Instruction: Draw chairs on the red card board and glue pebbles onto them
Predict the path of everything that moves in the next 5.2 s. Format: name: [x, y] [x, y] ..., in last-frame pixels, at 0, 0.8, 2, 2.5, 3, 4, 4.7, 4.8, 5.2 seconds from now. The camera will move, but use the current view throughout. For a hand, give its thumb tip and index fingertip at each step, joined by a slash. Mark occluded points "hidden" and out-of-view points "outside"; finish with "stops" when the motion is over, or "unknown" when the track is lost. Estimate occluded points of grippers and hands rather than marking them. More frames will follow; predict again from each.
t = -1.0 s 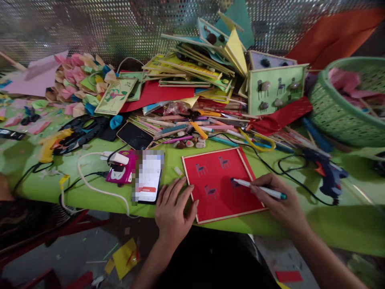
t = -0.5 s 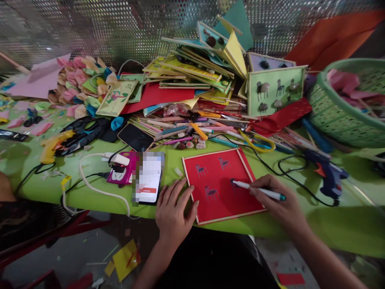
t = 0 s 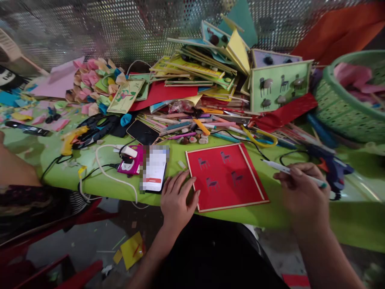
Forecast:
white marker with teal end: [295, 173] [304, 174] hidden hidden [307, 189] [223, 177] [211, 173] [213, 173] [208, 178]
clear marker cap: [182, 165] [182, 165] hidden hidden [212, 160] [200, 167] [194, 168] [197, 166] [193, 168]
left hand: [195, 189]/[195, 178] [195, 191]/[195, 177] [182, 175]/[188, 165] [186, 165]/[188, 165] [208, 155]/[210, 155] [199, 166]/[201, 164] [193, 167]/[198, 166] [192, 165]/[201, 163] [186, 161]/[200, 167]
right hand: [288, 171]/[292, 170] [308, 171]/[317, 182] unknown

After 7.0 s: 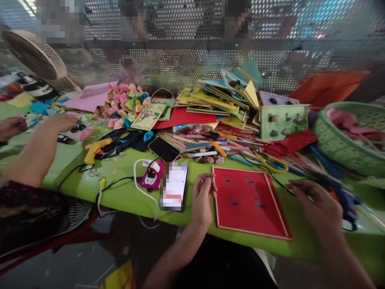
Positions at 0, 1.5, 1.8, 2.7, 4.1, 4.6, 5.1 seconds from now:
handful of small pebbles: [219, 161] [218, 161] [218, 161] [262, 164] [267, 173] stops
left hand: [211, 177]/[214, 178] [215, 162]/[216, 159] [219, 164]/[218, 162] [273, 166]/[257, 170] [267, 173]/[259, 173] [263, 174]/[259, 174] [269, 175]/[264, 172]

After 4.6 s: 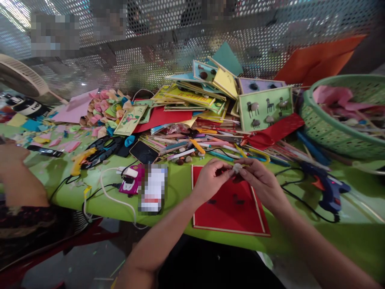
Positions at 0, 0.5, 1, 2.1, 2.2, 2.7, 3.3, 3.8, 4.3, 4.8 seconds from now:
left hand: [235, 171]/[233, 171] [239, 172]/[237, 168] [235, 171]/[238, 167] [237, 174]/[241, 171] [237, 174]/[241, 171] [237, 174]/[241, 171] [237, 171]/[237, 169] [236, 175]/[236, 177] stops
right hand: [240, 169]/[237, 165] [243, 169]/[243, 168] [236, 171]/[239, 181] [237, 172]/[240, 184] [238, 172]/[240, 183] [238, 171]/[241, 183] [238, 173]/[236, 168] [238, 174]/[237, 167] [235, 177]/[232, 164] [236, 176]/[231, 163]

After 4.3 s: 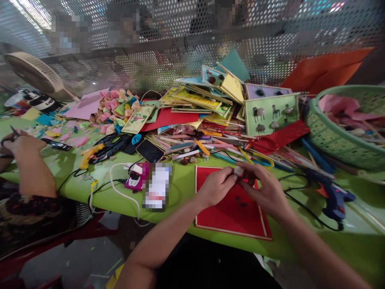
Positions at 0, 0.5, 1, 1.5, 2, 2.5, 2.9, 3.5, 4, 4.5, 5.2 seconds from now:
handful of small pebbles: [239, 172] [238, 172] [238, 173] [239, 174] [238, 172] [238, 172] [243, 177] stops
right hand: [239, 178]/[236, 165] [240, 178]/[235, 165] [242, 179]/[235, 167] [242, 179]/[234, 168] [242, 179]/[234, 167] [240, 179]/[235, 166] [246, 172]/[244, 174] [246, 175]/[245, 176] [244, 178]/[240, 176] stops

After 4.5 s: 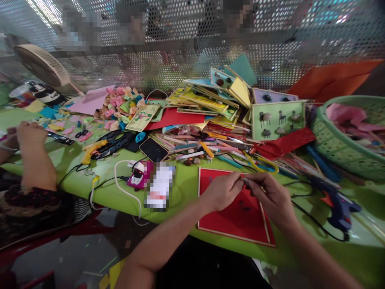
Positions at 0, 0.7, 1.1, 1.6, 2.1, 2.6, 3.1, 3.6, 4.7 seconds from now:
left hand: [244, 181]/[240, 188] [243, 181]/[241, 188] [243, 179]/[242, 187] [238, 182]/[236, 189] [244, 179]/[243, 180] [243, 182]/[241, 188] [240, 182]/[238, 187] [239, 177]/[237, 181] [246, 177]/[242, 177]
right hand: [249, 182]/[246, 180] [249, 181]/[246, 179] [250, 179]/[248, 179] [247, 182]/[245, 181] [252, 177]/[249, 176] [250, 178]/[246, 177] [249, 179]/[245, 179] [248, 180]/[246, 178] [245, 181]/[243, 190]

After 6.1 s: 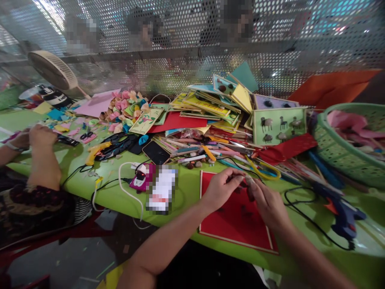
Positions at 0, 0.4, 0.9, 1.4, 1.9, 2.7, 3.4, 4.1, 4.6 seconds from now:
handful of small pebbles: [248, 183] [245, 182] [246, 182] [248, 182] [255, 192] [250, 186] [245, 186] [248, 186] [249, 185]
left hand: [245, 178]/[246, 179] [239, 179]/[240, 182] [238, 179]/[240, 180] [238, 179]/[240, 181] [221, 164]/[225, 165] [244, 180]/[246, 179] [243, 180]/[242, 183] [249, 183]/[244, 181] [250, 186]/[242, 184]
right hand: [250, 184]/[245, 194] [246, 186]/[242, 192] [248, 184]/[242, 189] [249, 183]/[244, 189] [254, 179]/[254, 199] [249, 183]/[251, 201] [248, 184]/[250, 201] [249, 183]/[251, 200] [248, 184]/[252, 197]

